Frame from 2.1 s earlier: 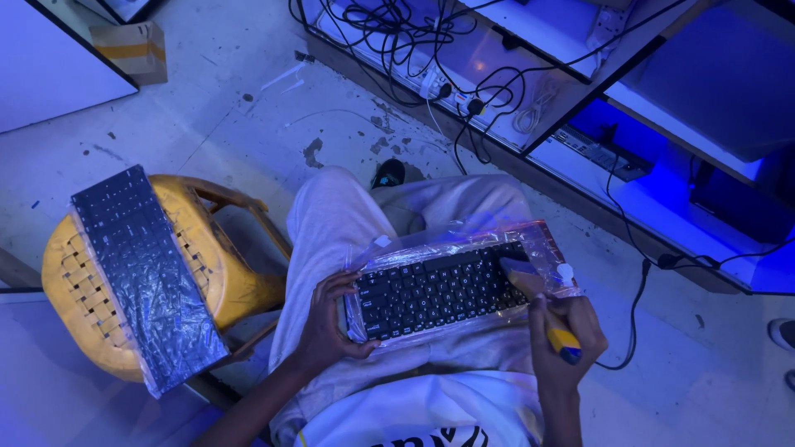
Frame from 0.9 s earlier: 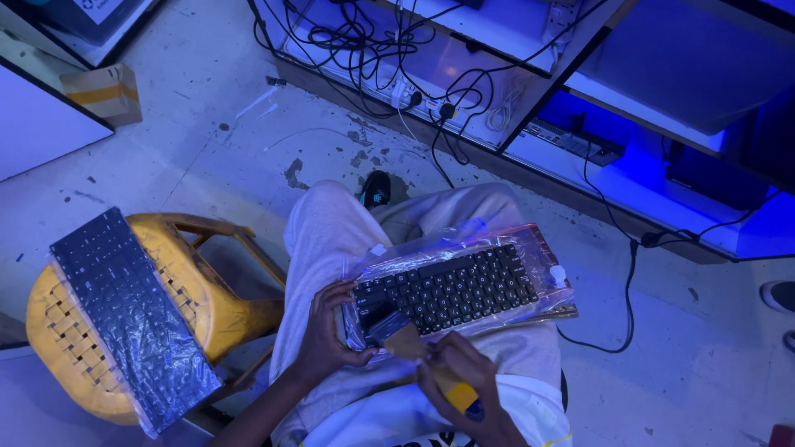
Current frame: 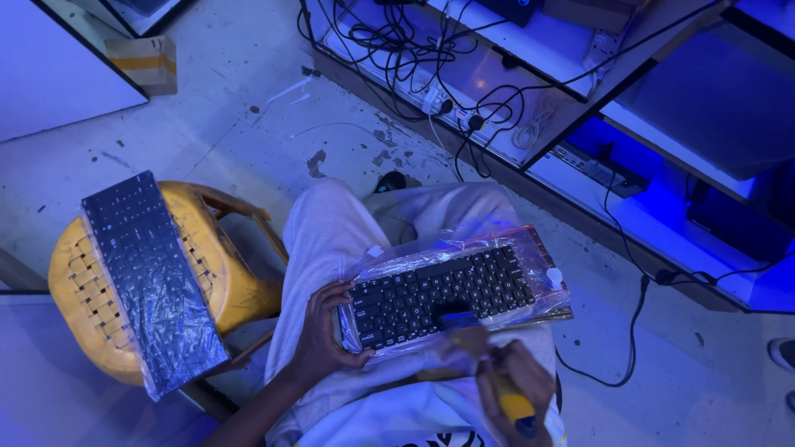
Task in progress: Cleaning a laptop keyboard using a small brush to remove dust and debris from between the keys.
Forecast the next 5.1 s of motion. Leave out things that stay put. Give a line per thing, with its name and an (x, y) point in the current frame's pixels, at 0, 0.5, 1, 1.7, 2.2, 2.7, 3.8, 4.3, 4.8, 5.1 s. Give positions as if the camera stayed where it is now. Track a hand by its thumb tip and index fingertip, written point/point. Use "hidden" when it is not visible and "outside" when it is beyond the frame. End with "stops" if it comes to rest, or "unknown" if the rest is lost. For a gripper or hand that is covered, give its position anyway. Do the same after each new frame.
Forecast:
paintbrush with yellow-banded wooden handle: (484, 363) (458, 390) (556, 360) (546, 344) (434, 375) (437, 381) (458, 364) (618, 348) (621, 336) (577, 327)
left hand: (373, 352)/(351, 301) (377, 349)/(356, 299) (382, 348)/(368, 300) (383, 351)/(370, 300) (383, 354)/(370, 300) (381, 351)/(369, 299) (382, 352)/(368, 300) (381, 353)/(369, 302) stops
right hand: (481, 366)/(488, 376) (453, 402)/(465, 411) (555, 355)/(565, 378) (539, 335)/(551, 354) (429, 379)/(441, 390) (428, 384)/(442, 395) (451, 381)/(455, 364) (612, 356)/(630, 348) (607, 343)/(629, 341) (571, 334)/(603, 316)

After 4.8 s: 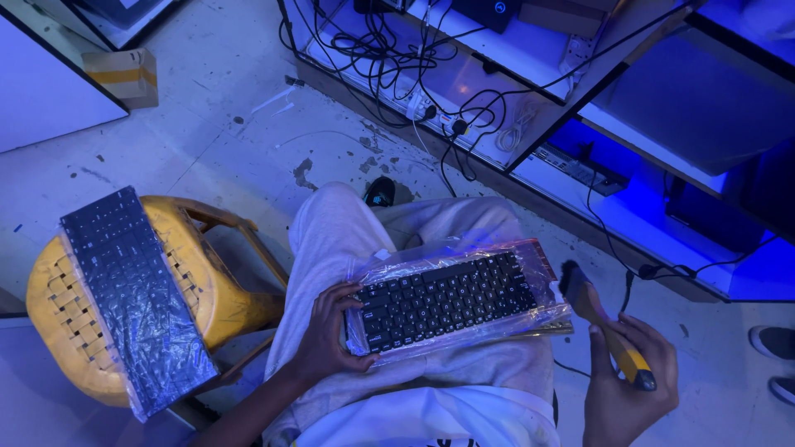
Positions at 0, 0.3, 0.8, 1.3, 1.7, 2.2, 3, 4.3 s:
paintbrush with yellow-banded wooden handle: (605, 325) (564, 319) (566, 310) (586, 331) (579, 323) (565, 329) (560, 311) (567, 321)
left hand: (376, 357)/(361, 308) (373, 359)/(356, 309) (371, 363)/(352, 315) (374, 358)/(359, 310) (373, 358)/(359, 308) (372, 358)/(356, 309) (367, 363)/(348, 316) (373, 358)/(357, 310)
right hand: (593, 334)/(612, 330) (558, 326)/(588, 307) (579, 318)/(621, 315) (605, 331)/(653, 358) (589, 333)/(631, 357) (575, 336)/(622, 347) (567, 325)/(603, 330) (570, 342)/(607, 354)

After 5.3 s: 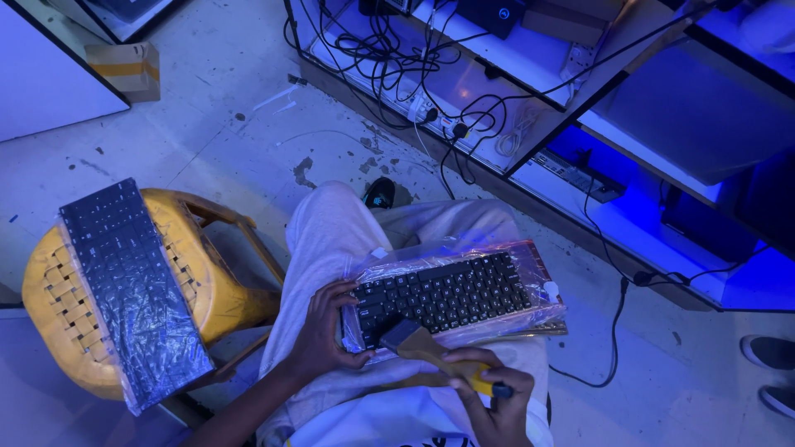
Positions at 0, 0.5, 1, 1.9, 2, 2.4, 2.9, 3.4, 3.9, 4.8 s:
paintbrush with yellow-banded wooden handle: (441, 356) (513, 337) (452, 346) (391, 378) (398, 377) (538, 322) (430, 356) (406, 361) (407, 357) (439, 354)
right hand: (452, 385)/(490, 374) (512, 348)/(545, 356) (465, 372)/(502, 381) (411, 396)/(441, 385) (418, 394)/(447, 385) (543, 337)/(573, 348) (436, 398)/(462, 402) (425, 406)/(440, 405) (426, 400)/(440, 400) (462, 390)/(480, 388)

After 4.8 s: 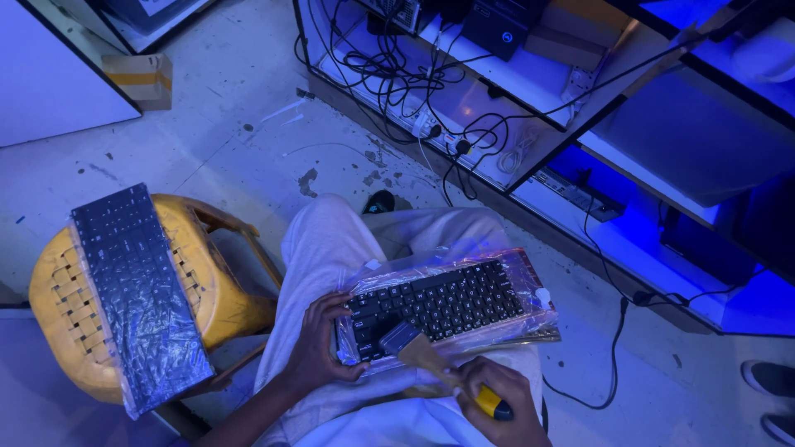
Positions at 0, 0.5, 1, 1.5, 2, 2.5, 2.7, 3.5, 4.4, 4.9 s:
paintbrush with yellow-banded wooden handle: (439, 366) (474, 335) (435, 377) (479, 358) (513, 326) (399, 386) (457, 362) (394, 402) (415, 388) (541, 352)
black laptop keyboard on pinkish plastic wrap: (436, 309) (434, 313) (444, 320) (445, 321) (431, 313) (434, 312) (439, 316) (442, 319) (438, 314) (448, 324)
left hand: (368, 366)/(351, 315) (365, 370)/(349, 319) (371, 370)/(360, 318) (371, 371)/(361, 318) (363, 372)/(346, 322) (362, 382)/(351, 321) (369, 370)/(356, 319) (363, 355)/(359, 320) (361, 380)/(355, 323) (375, 374)/(365, 324)
right hand: (461, 404)/(478, 402) (477, 364)/(491, 373) (445, 404)/(449, 399) (472, 376)/(476, 349) (502, 337)/(515, 319) (401, 407)/(395, 388) (456, 386)/(453, 356) (398, 426)/(389, 407) (418, 411)/(410, 389) (532, 365)/(543, 340)

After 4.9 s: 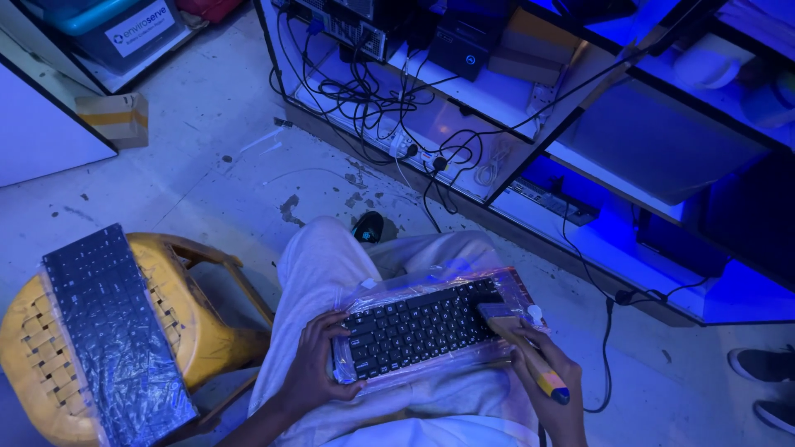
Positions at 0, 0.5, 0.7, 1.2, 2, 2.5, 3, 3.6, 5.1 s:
paintbrush with yellow-banded wooden handle: (522, 345) (476, 334) (431, 349) (395, 372) (554, 374) (543, 371) (538, 371) (547, 374) (554, 364)
black laptop keyboard on pinkish plastic wrap: (431, 328) (423, 321) (417, 318) (414, 318) (426, 322) stops
right hand: (514, 359)/(522, 334) (466, 351)/(470, 319) (428, 371)/(419, 336) (399, 396)/(387, 364) (558, 327)/(552, 324) (534, 330)/(522, 315) (524, 329)/(517, 317) (539, 332)/(532, 320) (540, 324)/(538, 321)

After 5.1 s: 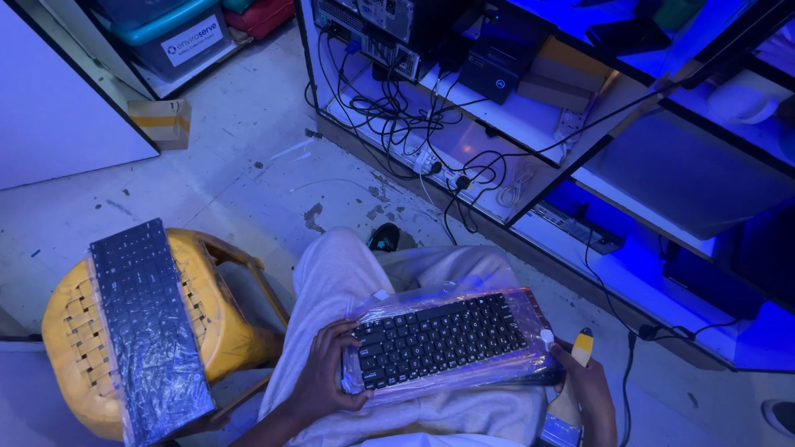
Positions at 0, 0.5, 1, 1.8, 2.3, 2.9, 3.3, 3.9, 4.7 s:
paintbrush with yellow-banded wooden handle: (569, 394) (577, 403) (624, 400) (444, 371) (409, 385) stops
right hand: (557, 351)/(554, 347) (561, 360)/(561, 359) (679, 399)/(651, 365) (454, 381)/(441, 358) (415, 413)/(416, 391) (409, 415)/(411, 391) (410, 415)/(407, 377) (406, 424)/(403, 384) (405, 423)/(406, 388)

